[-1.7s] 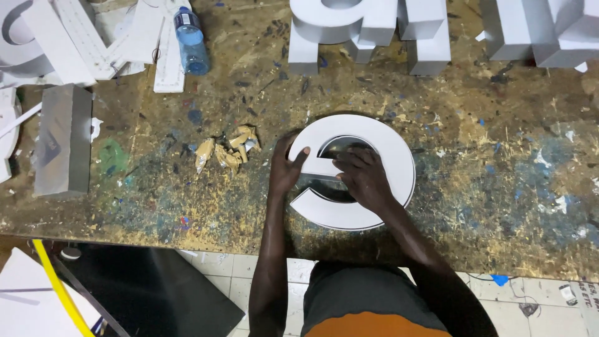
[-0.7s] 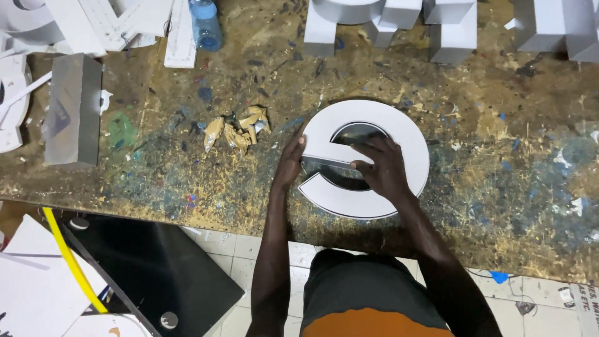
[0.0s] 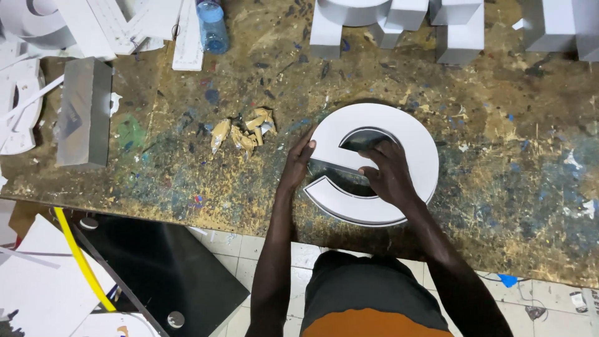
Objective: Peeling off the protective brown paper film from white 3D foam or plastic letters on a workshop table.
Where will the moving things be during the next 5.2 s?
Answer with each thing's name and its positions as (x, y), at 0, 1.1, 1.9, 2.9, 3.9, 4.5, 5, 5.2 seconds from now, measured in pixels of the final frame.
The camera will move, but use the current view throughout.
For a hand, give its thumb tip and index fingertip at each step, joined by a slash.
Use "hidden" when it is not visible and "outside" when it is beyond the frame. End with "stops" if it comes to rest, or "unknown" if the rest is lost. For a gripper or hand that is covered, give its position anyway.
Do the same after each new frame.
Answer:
left hand: (312, 141)/(316, 125) (348, 139)/(328, 117) (351, 138)/(333, 110) (340, 137)/(323, 120) (340, 135)/(323, 124) (344, 125)/(323, 140) stops
right hand: (359, 167)/(362, 150) (357, 173)/(360, 155) (361, 138)/(359, 113) (368, 164)/(361, 158) (348, 141)/(343, 143) (411, 171)/(400, 146) (400, 169)/(400, 166) (369, 162)/(366, 157)

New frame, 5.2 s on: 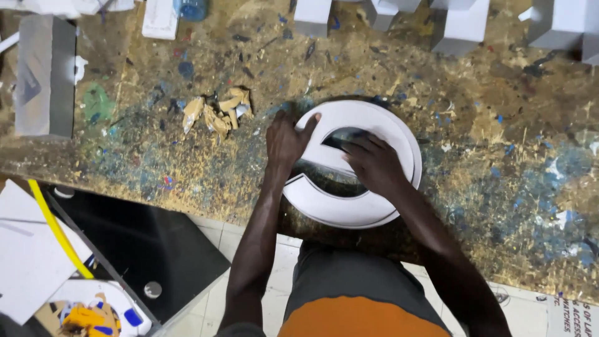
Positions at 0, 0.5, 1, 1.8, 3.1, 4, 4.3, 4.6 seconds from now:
left hand: (318, 115)/(297, 128) (312, 121)/(289, 125) (307, 131)/(301, 123) (298, 133)/(293, 129) (319, 196)/(335, 161) (349, 160)/(339, 113) (346, 161)/(341, 121) (342, 181)/(338, 148)
right hand: (345, 157)/(342, 152) (337, 148)/(337, 146) (316, 160)/(311, 144) (310, 169)/(302, 157) (342, 203)/(338, 159) (352, 155)/(354, 117) (346, 157)/(352, 120) (412, 165)/(431, 155)

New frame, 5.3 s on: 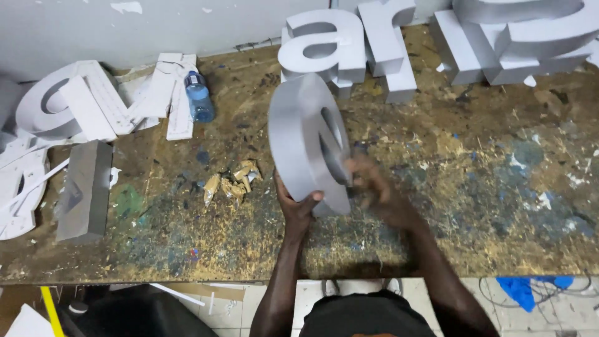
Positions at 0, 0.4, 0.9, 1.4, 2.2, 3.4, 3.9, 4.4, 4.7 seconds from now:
white 3D letter e: (309, 145) (314, 150) (324, 98) (326, 37) (315, 26) (319, 51) stops
left hand: (326, 199)/(288, 164) (266, 191)/(262, 177) (294, 143)/(291, 131) (305, 75)/(280, 78) (297, 52)/(279, 61) (504, 206)/(501, 193) (548, 218)/(539, 199) outside outside
right hand: (356, 210)/(355, 160) (330, 206)/(320, 180) (359, 151)/(388, 117) (354, 83)/(376, 60) (332, 96)/(330, 69) (519, 200)/(508, 193) outside outside outside

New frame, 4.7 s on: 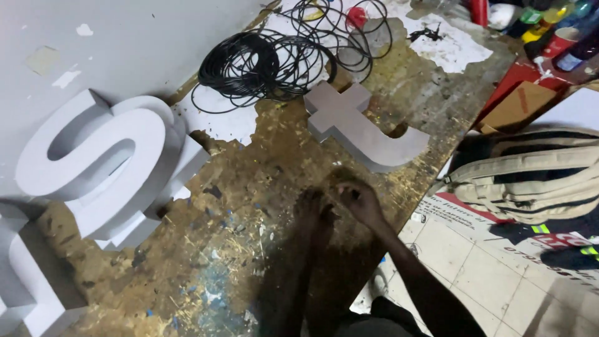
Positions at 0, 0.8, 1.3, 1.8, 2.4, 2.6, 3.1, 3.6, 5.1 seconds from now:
white 3D letter t: (358, 131) (369, 118) (367, 123) (266, 287) outside outside outside outside outside
left hand: (334, 204)/(322, 192) (380, 120)/(365, 129) (367, 134)/(353, 142) (285, 308)/(259, 311) outside outside outside outside outside
right hand: (342, 189)/(336, 181) (369, 124)/(363, 116) (372, 133)/(366, 127) (286, 298)/(278, 284) outside outside outside outside outside

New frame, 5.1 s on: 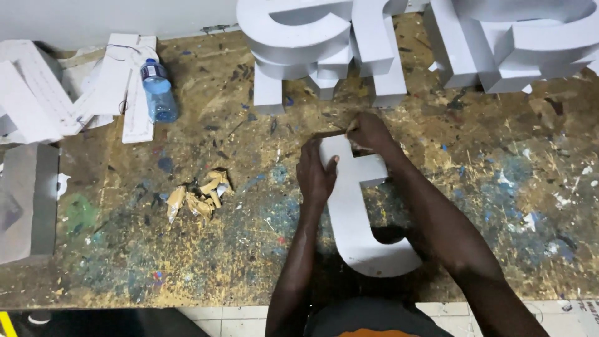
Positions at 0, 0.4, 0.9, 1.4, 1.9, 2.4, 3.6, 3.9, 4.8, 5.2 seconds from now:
curled piece of brown paper film: hidden hidden hidden (337, 145) (333, 151) (342, 162) (426, 118) stops
left hand: (337, 155)/(319, 139) (337, 157)/(321, 142) (339, 154)/(318, 138) (336, 163)/(328, 150) (347, 180)/(342, 172) (349, 183)/(326, 181) (361, 189)/(329, 153) stops
right hand: (346, 134)/(350, 132) (338, 136)/(354, 134) (336, 140)/(342, 137) (335, 151)/(337, 142) (330, 147)/(329, 147) (340, 157)/(335, 159) (355, 155)/(349, 149) (358, 158)/(347, 150) (358, 154)/(346, 148) (354, 155)/(351, 154)

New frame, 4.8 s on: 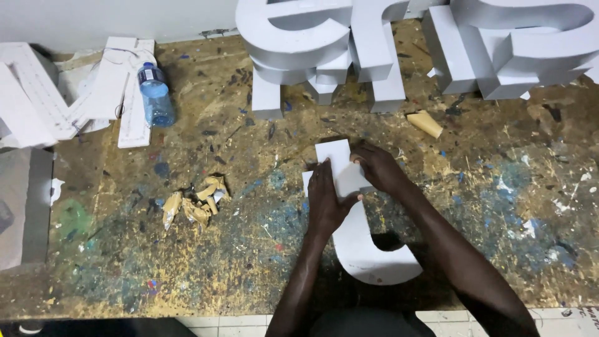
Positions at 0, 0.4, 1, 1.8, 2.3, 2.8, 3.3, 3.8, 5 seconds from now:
small scrap of brown paper film: hidden hidden hidden (337, 140) (326, 178) (325, 179) (287, 158) stops
left hand: (365, 194)/(328, 159) (364, 194)/(328, 159) (364, 194)/(337, 164) (337, 127)/(339, 127) (328, 178)/(326, 169) (321, 183)/(319, 167) (332, 190)/(333, 183) (331, 190)/(331, 183) (332, 192)/(336, 178)
right hand: (357, 160)/(346, 154) (353, 162)/(350, 160) (363, 170)/(350, 154) (356, 184)/(349, 163) (338, 184)/(333, 177) (341, 183)/(334, 180) (340, 182)/(334, 179) (343, 181)/(335, 176) (346, 184)/(337, 182)

